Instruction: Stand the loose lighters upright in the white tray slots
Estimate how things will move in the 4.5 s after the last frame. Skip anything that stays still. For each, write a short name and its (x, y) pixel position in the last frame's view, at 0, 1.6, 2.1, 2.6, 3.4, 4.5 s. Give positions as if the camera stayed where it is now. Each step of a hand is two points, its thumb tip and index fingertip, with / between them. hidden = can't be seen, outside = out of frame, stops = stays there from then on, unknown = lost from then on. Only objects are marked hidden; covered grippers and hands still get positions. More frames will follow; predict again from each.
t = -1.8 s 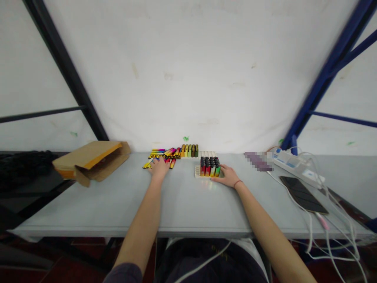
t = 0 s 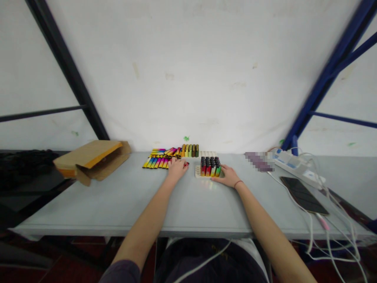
red and yellow lighter: (184, 164) (182, 160) (182, 160) (185, 159) (200, 165) (202, 164)
yellow gradient lighter: hidden hidden hidden hidden (176, 163) (186, 165)
left hand: (187, 166)/(186, 166) (185, 157)/(185, 160) (185, 157)/(184, 160) (192, 157)/(190, 157) (201, 164)/(200, 157) (187, 167)/(186, 167)

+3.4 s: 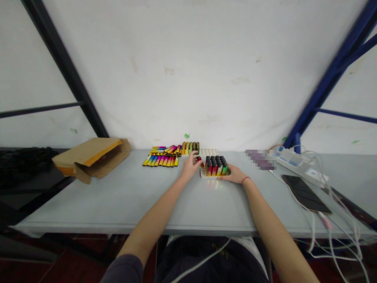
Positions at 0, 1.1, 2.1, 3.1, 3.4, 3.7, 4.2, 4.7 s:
yellow gradient lighter: (176, 161) (187, 163) (184, 157) (179, 156) (183, 156) (187, 156) (202, 163) (203, 164)
left hand: (202, 161)/(200, 154) (187, 165)/(187, 165) (188, 155)/(187, 160) (183, 155)/(185, 158) (188, 154)/(184, 155) (191, 153)/(191, 155) (201, 162)/(202, 158) (200, 162)/(202, 157)

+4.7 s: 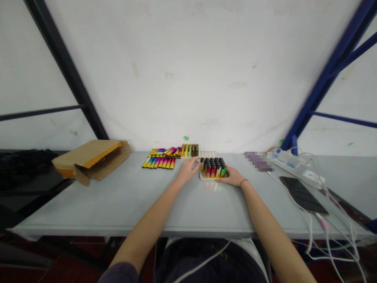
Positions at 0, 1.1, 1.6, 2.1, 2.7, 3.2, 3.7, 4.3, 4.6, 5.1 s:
red and yellow lighter: (173, 164) (184, 158) (184, 162) (184, 163) (183, 162) (184, 162) (200, 165) (202, 167) stops
left hand: (199, 163)/(201, 159) (188, 158)/(188, 157) (181, 151)/(185, 163) (181, 157)/(184, 164) (180, 154)/(183, 164) (180, 153)/(185, 162) (201, 161)/(200, 159) (204, 168)/(204, 163) (191, 161)/(192, 160) (182, 165)/(182, 166)

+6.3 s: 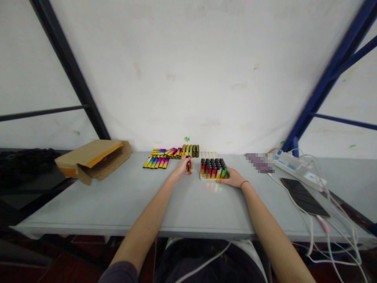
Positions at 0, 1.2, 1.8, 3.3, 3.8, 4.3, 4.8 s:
red and yellow lighter: (188, 165) (184, 164) (185, 164) (190, 165) (201, 169) stops
left hand: (191, 158)/(190, 159) (183, 156)/(184, 165) (182, 154)/(185, 165) (188, 152)/(190, 161) (202, 161)/(203, 161) (205, 166)/(204, 164) (203, 165)/(204, 163)

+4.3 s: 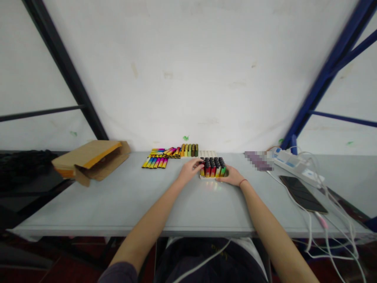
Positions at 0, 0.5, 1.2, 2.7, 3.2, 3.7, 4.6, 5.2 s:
magenta and yellow lighter: (164, 163) (164, 163) (165, 160) (179, 156) (178, 156) (176, 157) (186, 160) (199, 167)
left hand: (204, 165)/(204, 163) (202, 164)/(203, 163) (167, 160)/(167, 161) (185, 155)/(184, 156) (182, 154)/(183, 156) (180, 153)/(180, 157) (192, 160)/(188, 159) (200, 163)/(200, 161)

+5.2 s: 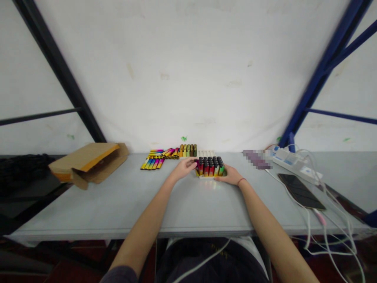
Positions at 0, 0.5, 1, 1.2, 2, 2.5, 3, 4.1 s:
white slotted tray with lighters: (211, 174) (211, 173) (211, 174) (211, 174) (237, 171) (218, 160) (210, 155) (206, 154)
empty white slotted tray: (206, 153) (206, 153) (206, 153) (206, 153) (205, 164) (200, 169) (200, 167) (203, 168)
magenta and yellow lighter: (197, 167) (201, 169) (194, 148) stops
left hand: (199, 163)/(199, 161) (201, 169)/(201, 162) (200, 165)/(201, 164) (192, 159)/(194, 157) (208, 175)/(209, 172) (200, 178)/(203, 173) (200, 179)/(204, 173) (201, 179)/(207, 176)
right hand: (214, 178)/(216, 168) (214, 178)/(215, 168) (214, 179)/(215, 169) (214, 180)/(215, 168) (241, 177)/(243, 172) (220, 165)/(224, 162) (213, 159)/(217, 158) (208, 174)/(210, 164)

